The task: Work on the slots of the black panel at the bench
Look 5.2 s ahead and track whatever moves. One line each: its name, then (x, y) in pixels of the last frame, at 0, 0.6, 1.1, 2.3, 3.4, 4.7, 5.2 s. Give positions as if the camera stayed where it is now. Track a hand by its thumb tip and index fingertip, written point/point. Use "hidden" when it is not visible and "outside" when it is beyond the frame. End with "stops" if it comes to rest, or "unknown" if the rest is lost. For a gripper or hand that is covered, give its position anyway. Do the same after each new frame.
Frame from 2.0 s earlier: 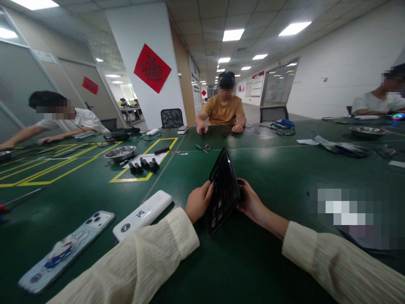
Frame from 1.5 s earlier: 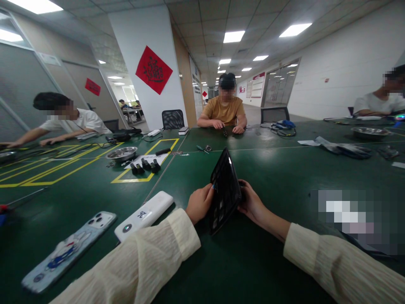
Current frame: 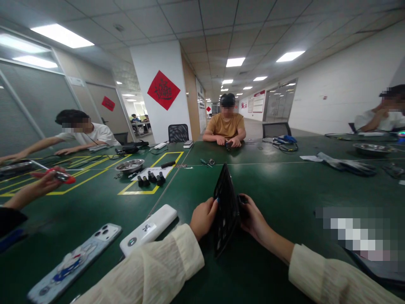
right hand: (241, 205)/(240, 197) (242, 204)/(240, 197) (242, 204)/(240, 197) (241, 204)/(240, 197) (241, 204)/(240, 197) (241, 204)/(245, 186) (239, 208)/(246, 187)

